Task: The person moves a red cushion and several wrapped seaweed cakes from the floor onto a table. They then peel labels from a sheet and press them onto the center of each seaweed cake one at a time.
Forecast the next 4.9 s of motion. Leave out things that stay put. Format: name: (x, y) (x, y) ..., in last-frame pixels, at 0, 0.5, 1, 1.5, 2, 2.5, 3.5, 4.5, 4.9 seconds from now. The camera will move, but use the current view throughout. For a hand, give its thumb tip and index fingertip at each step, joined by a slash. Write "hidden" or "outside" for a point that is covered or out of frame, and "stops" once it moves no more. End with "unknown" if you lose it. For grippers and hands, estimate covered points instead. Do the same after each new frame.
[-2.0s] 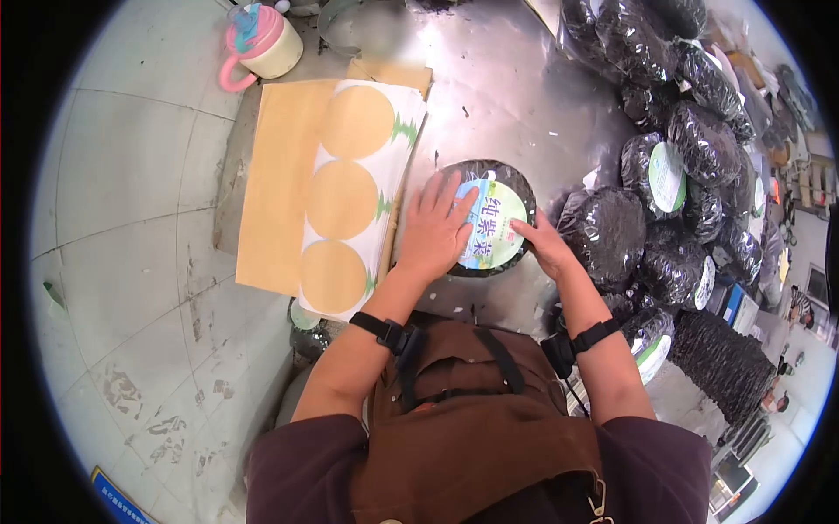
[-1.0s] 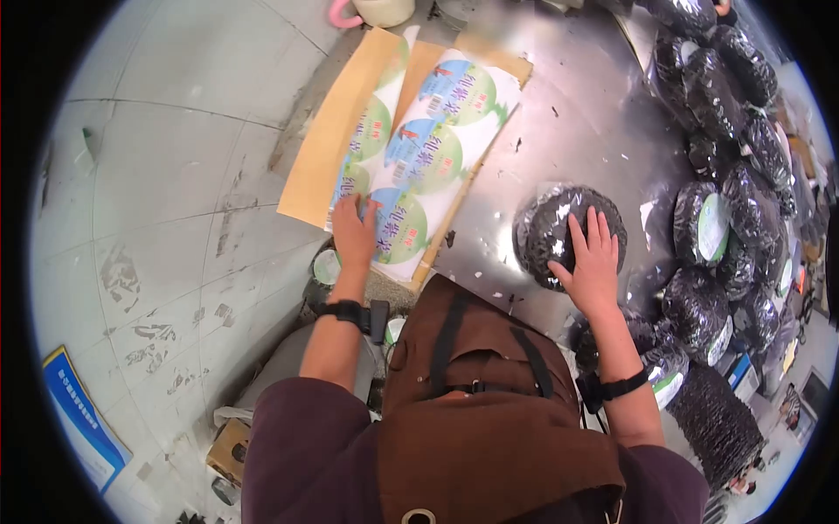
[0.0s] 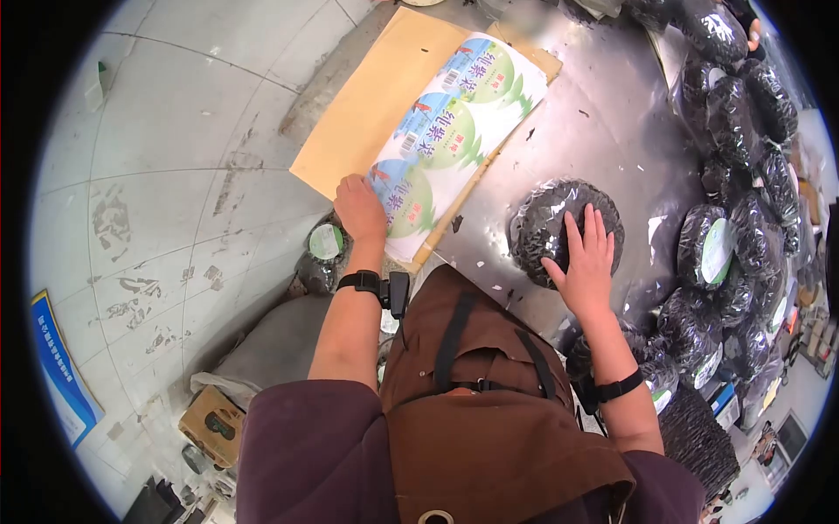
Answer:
wrapped round seaweed cake: (596, 351) (596, 351) (596, 351) (596, 351) (596, 351) (596, 351) (560, 180) (531, 251) (531, 251)
wrapped round seaweed cake: (657, 375) (657, 375) (657, 375) (657, 375) (657, 375) (657, 375) (676, 256) (636, 232) (636, 232)
round printed label: (400, 198) (400, 198) (402, 198) (543, 285) (571, 241) hidden hidden hidden hidden
left hand: (366, 181)/(362, 182) (363, 176)/(362, 179) (364, 176)/(361, 181) (545, 244)/(538, 239) (565, 203)/(565, 183) (402, 152)/(397, 133) (543, 180)/(515, 150) (408, 112)/(405, 118) (407, 113)/(401, 118)
right hand: (550, 261)/(570, 215) (548, 272)/(563, 227) (532, 275)/(539, 231) (571, 283)/(571, 267) (596, 260)/(618, 254) (809, 194)/(798, 153) (672, 292)/(694, 293) (598, 290)/(611, 261) (594, 302)/(605, 276)

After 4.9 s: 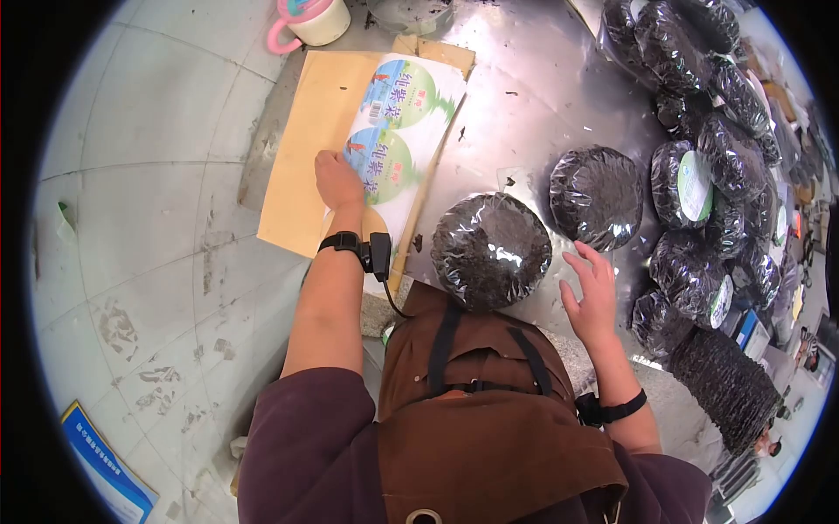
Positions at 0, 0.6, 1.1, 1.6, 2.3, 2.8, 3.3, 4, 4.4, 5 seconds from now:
wrapped round seaweed cake: (595, 198) (595, 198) (595, 198) (595, 198) (510, 225) (528, 225) (527, 234) hidden hidden hidden
wrapped round seaweed cake: (671, 47) (671, 47) (671, 47) (671, 47) (671, 47) (671, 47) (671, 47) (670, 52) (651, 70) (497, 235)
round printed label: (378, 164) (427, 195) (498, 261) (487, 252) hidden hidden hidden hidden hidden hidden
round printed label: (400, 93) (400, 93) (400, 93) (400, 93) (402, 94) (530, 246) (522, 249) hidden hidden hidden
label backing sheet: (384, 170) (384, 170) (384, 170) (384, 170) (384, 170) (384, 170) (384, 170) (393, 156) (378, 154) (311, 136)
left hand: (340, 154)/(336, 160) (420, 224)/(418, 222) (467, 246)/(458, 240) (456, 245)/(453, 207) (364, 91)/(360, 94) (503, 228)/(494, 228) (498, 243)/(498, 210) (371, 95)/(362, 97) (364, 87)/(346, 75) (297, 155)/(286, 141)
right hand: (565, 285)/(567, 256) (524, 288)/(541, 237) (519, 272)/(534, 255) (526, 239)/(543, 199) (520, 252)/(544, 205) (553, 247)/(555, 238) (548, 257)/(572, 234) (705, 74)/(678, 97) (684, 110)/(668, 110) (540, 238)/(555, 206)

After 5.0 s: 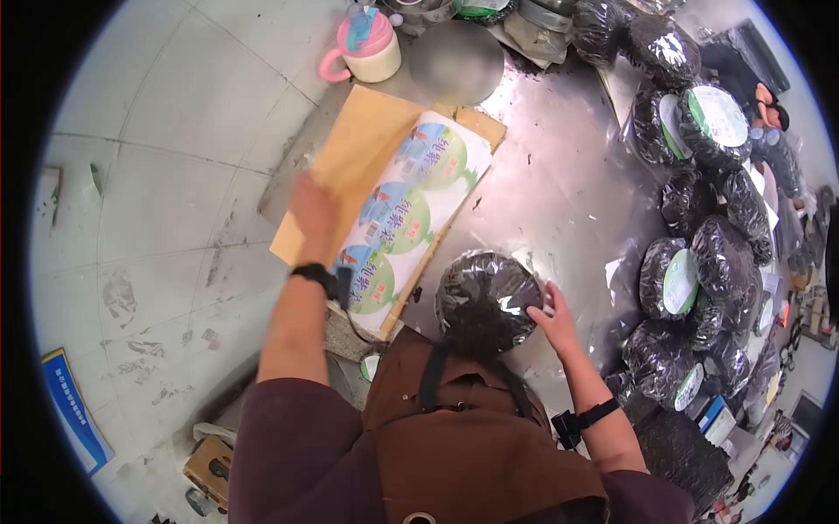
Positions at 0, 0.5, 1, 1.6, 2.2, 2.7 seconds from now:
round printed label: (395, 217) (395, 217) (395, 217) (400, 218) (403, 228) (493, 319)
left hand: (326, 188)/(319, 172) (373, 203)/(369, 204) (365, 198)/(362, 200) (370, 204)/(365, 204) (397, 234)/(389, 230) (469, 307)/(465, 298)
right hand: (526, 313)/(547, 285) (534, 327)/(562, 299) (527, 351)/(559, 318) (504, 361)/(523, 324) (499, 352)/(520, 314) (509, 335)/(518, 321)

